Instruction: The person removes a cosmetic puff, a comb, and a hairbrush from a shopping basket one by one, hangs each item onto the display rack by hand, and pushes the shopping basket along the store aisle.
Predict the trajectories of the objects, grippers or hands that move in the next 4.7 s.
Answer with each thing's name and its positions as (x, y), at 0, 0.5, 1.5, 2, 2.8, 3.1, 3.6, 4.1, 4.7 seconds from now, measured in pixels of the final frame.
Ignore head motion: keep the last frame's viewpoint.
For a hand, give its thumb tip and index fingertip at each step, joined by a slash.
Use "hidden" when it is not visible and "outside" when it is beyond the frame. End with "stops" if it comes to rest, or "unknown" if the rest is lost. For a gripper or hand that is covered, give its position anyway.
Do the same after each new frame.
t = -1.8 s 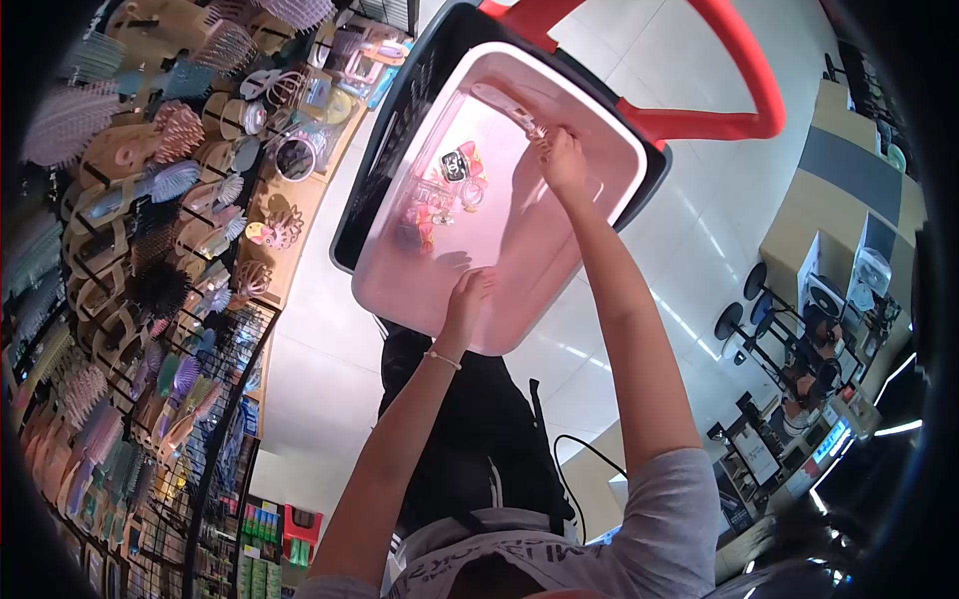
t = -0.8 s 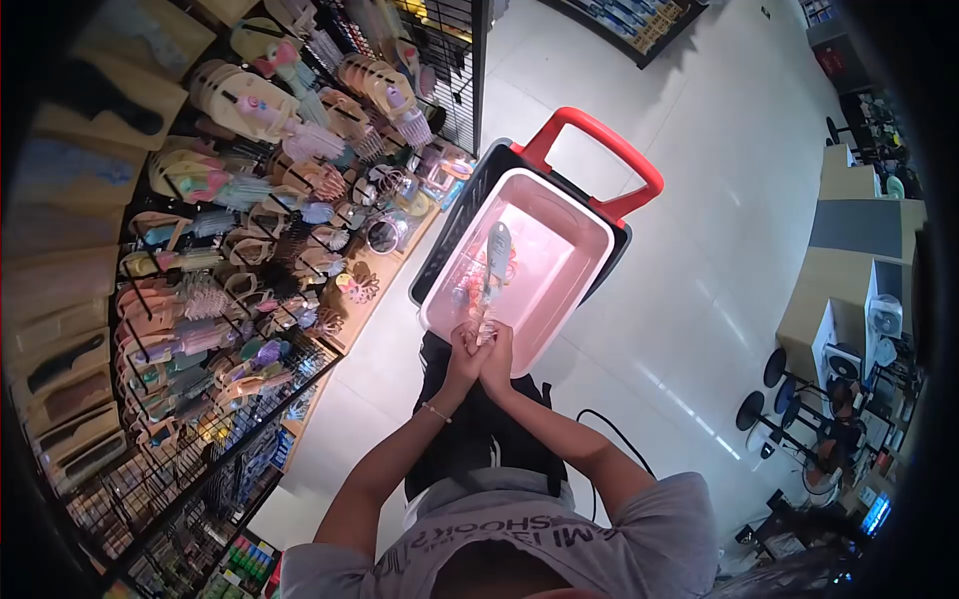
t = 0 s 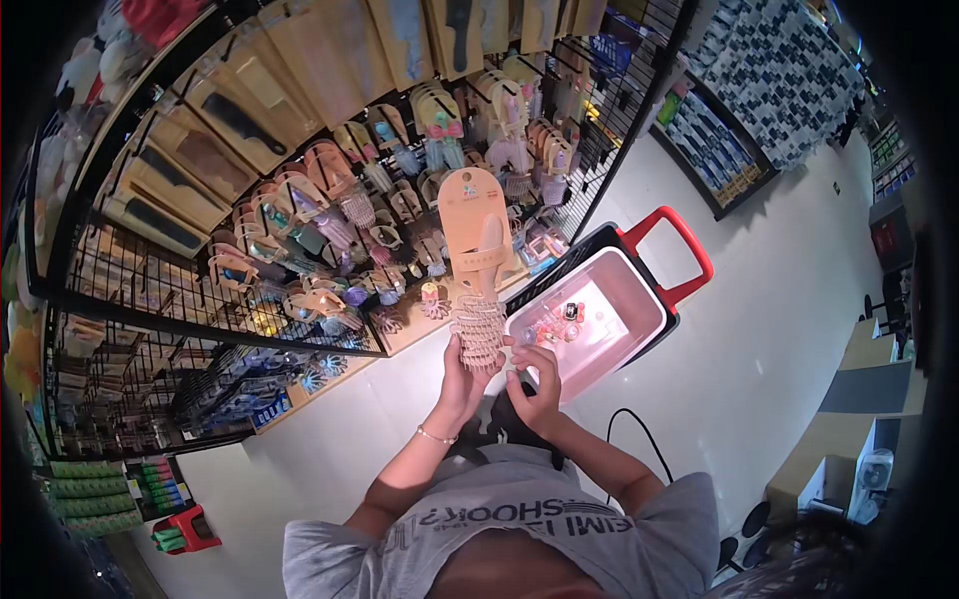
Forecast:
pink vented hairbrush with card: (477, 273) (314, 394) (251, 382) (260, 324) (299, 213) (306, 202) (318, 196) (313, 224) (303, 224)
left hand: (451, 332)/(491, 325) (297, 443)/(336, 423) (245, 434)/(276, 415) (254, 379)/(287, 363) (286, 269)/(318, 262) (295, 260)/(322, 254) (294, 242)/(308, 224) (301, 251)/(302, 246) (295, 263)/(296, 244)
right hand: (510, 377)/(517, 351) (341, 403)/(338, 384) (264, 408)/(265, 396) (275, 363)/(266, 344) (320, 240)/(309, 221) (327, 223)/(320, 211) (336, 215)/(334, 208) (333, 235)/(332, 229) (323, 243)/(323, 235)

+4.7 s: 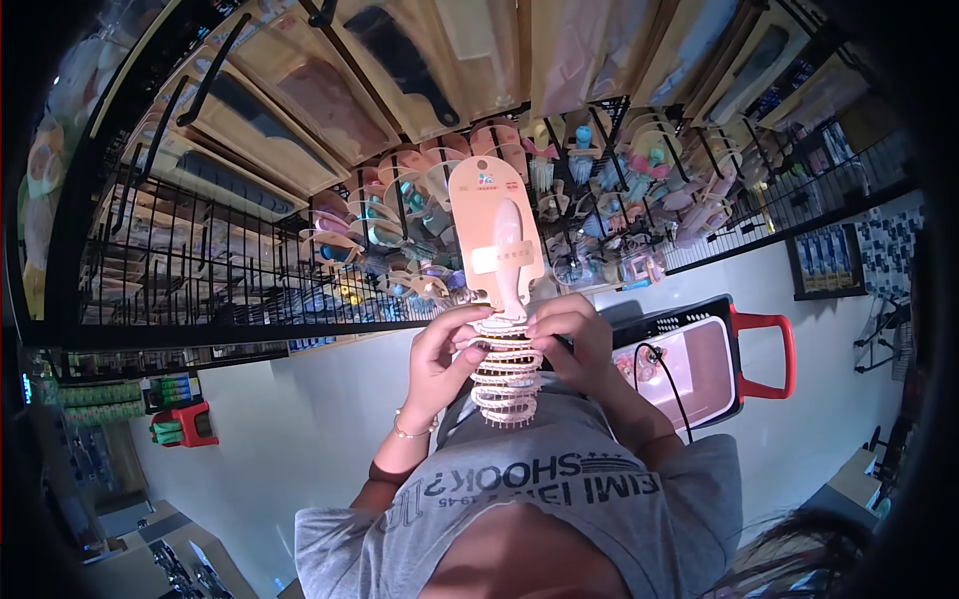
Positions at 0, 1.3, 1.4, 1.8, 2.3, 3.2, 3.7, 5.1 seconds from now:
pink vented hairbrush with card: (502, 291) (326, 477) (326, 479) (333, 466) (333, 458) (487, 400) (555, 371) (521, 370)
left hand: (483, 350)/(479, 309) (336, 505)/(330, 486) (335, 506)/(328, 487) (332, 503)/(322, 468) (337, 496)/(332, 467) (502, 501)/(479, 481) (559, 476)/(505, 438) (571, 459)/(499, 433)
right hand: (532, 337)/(537, 331) (374, 515)/(365, 501) (375, 520)/(369, 505) (386, 503)/(386, 490) (387, 497)/(382, 479) (493, 477)/(495, 424) (591, 433)/(539, 414) (575, 430)/(538, 412)

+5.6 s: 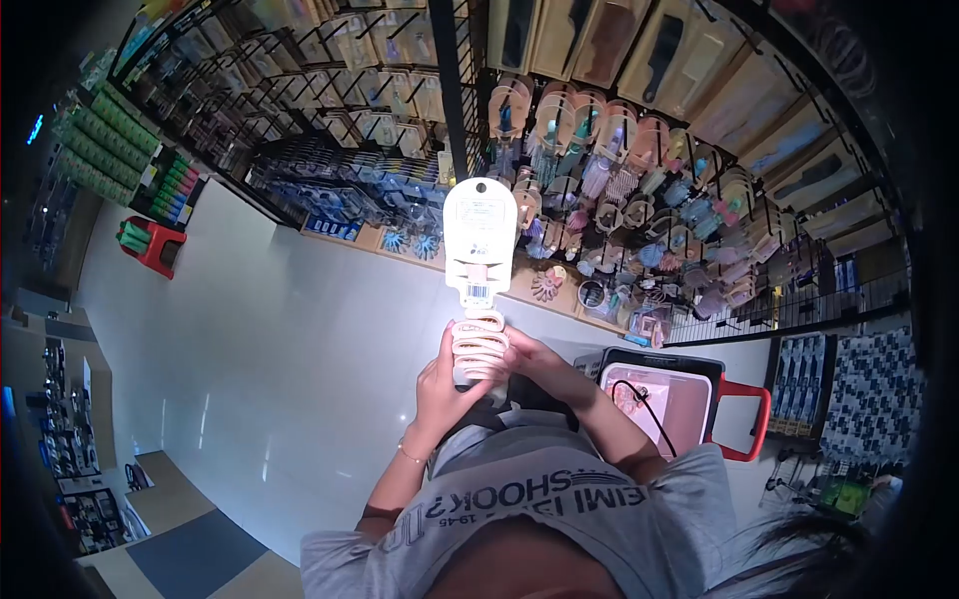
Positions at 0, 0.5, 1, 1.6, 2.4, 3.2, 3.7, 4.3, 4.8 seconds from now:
pink vented hairbrush with card: (479, 279) (437, 307) (510, 283) (635, 241) (595, 226) (575, 215) (557, 190) (550, 164) (588, 164)
left hand: (496, 381)/(446, 323) (449, 414)/(416, 345) (504, 381)/(475, 314) (625, 327)/(613, 263) (568, 305)/(558, 238) (530, 291)/(534, 220) (530, 266)/(523, 196) (541, 235)/(519, 170) (572, 244)/(555, 175)
right hand: (510, 349)/(477, 328) (456, 366)/(446, 348) (512, 356)/(512, 332) (632, 312)/(635, 283) (575, 301)/(591, 268) (538, 284)/(560, 268) (531, 260)/(553, 241) (538, 241)/(552, 203) (584, 234)/(587, 198)

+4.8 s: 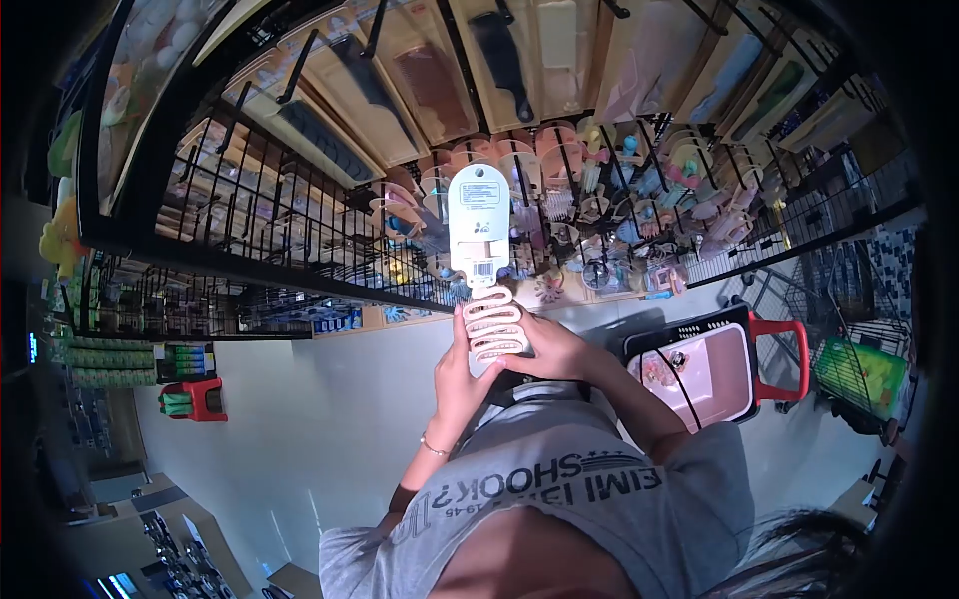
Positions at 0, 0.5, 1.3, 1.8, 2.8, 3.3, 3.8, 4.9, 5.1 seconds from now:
pink vented hairbrush with card: (484, 268) (479, 264) (519, 281) (458, 319) (509, 344) (565, 300) (570, 260) (572, 251) (572, 246)
left hand: (504, 360)/(452, 308) (536, 336)/(518, 290) (497, 323)/(542, 309) (430, 364)/(481, 345) (472, 370)/(513, 373) (548, 323)/(576, 328) (557, 285)/(572, 286) (561, 270)/(571, 267) (563, 269)/(573, 267)
right hand: (504, 363)/(498, 311) (533, 350)/(541, 287) (551, 399)/(578, 326) (487, 433)/(508, 351) (529, 394)/(536, 363) (585, 297)/(580, 293) (594, 257)/(593, 253) (595, 246)/(598, 242) (593, 245)/(597, 240)

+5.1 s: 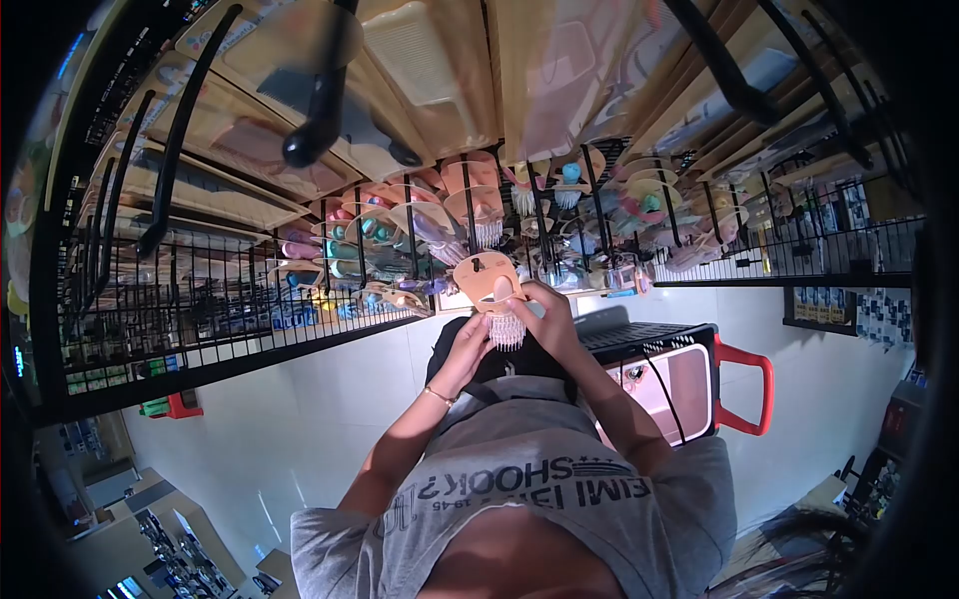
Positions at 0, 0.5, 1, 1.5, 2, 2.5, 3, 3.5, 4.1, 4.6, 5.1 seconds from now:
pink vented hairbrush with card: (494, 294) (484, 233) (477, 211) stops
red-handled shopping basket with pink tub: (661, 389) (661, 389) (661, 389) (661, 389) (661, 389) (661, 389) (655, 411) (650, 405) (653, 441) (649, 470) (661, 486)
left hand: (484, 318)/(498, 313) (470, 269)/(477, 260) (438, 321)/(462, 318) (417, 380)/(422, 384) (464, 388)/(462, 383) (574, 475)/(574, 471) (513, 417)/(510, 414) (492, 443)/(487, 440) (549, 407)/(546, 406) (600, 446)/(596, 446) (594, 564)/(604, 551)
right hand: (512, 306)/(517, 297) (496, 242)/(497, 236) (533, 329)/(536, 320) (519, 482)/(519, 481) (516, 514)/(513, 512) (594, 492)/(589, 490) (748, 436)/(768, 439) (756, 420)/(760, 425) (703, 518)/(699, 524) (612, 560)/(602, 561) (574, 554)/(576, 545)

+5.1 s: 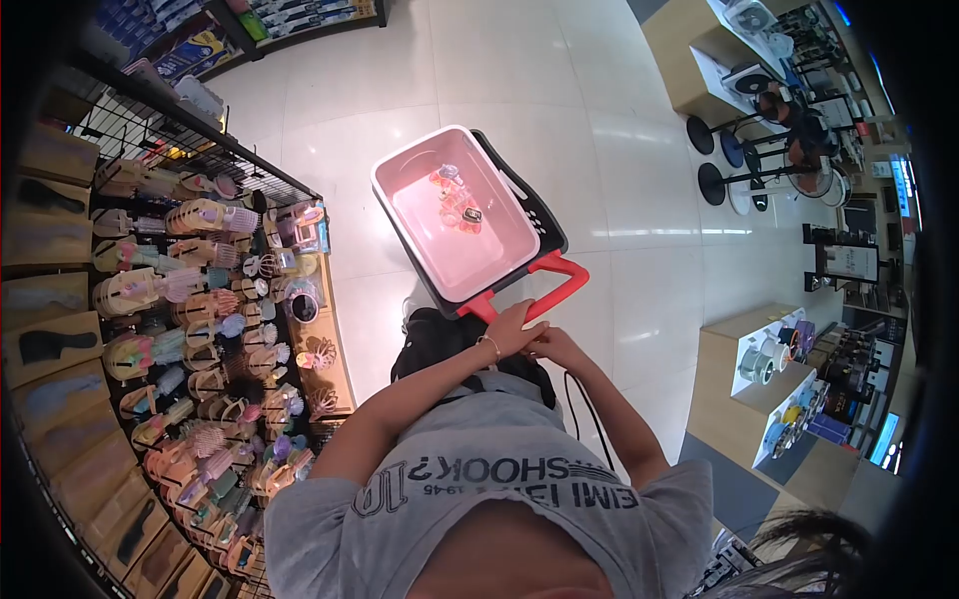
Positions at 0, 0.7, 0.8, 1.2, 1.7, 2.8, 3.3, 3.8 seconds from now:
red-handled shopping basket with pink tub: (462, 216) (464, 194) (463, 182) (447, 134) (396, 86) (342, 65) (295, 47) (256, 46)
left hand: (543, 323)/(533, 303) (499, 302)/(496, 288) (495, 284)/(490, 272) (472, 211)/(467, 202) (454, 129)/(447, 124) (382, 93)/(373, 85) (327, 56)/(321, 59) (291, 35)/(286, 39)
right hand: (524, 350)/(522, 339) (527, 299)/(529, 275) (522, 283)/(527, 263) (493, 188)/(507, 187) (467, 92)/(478, 97) (392, 55)/(404, 61) (332, 27)/(345, 30) (288, 13)/(297, 15)

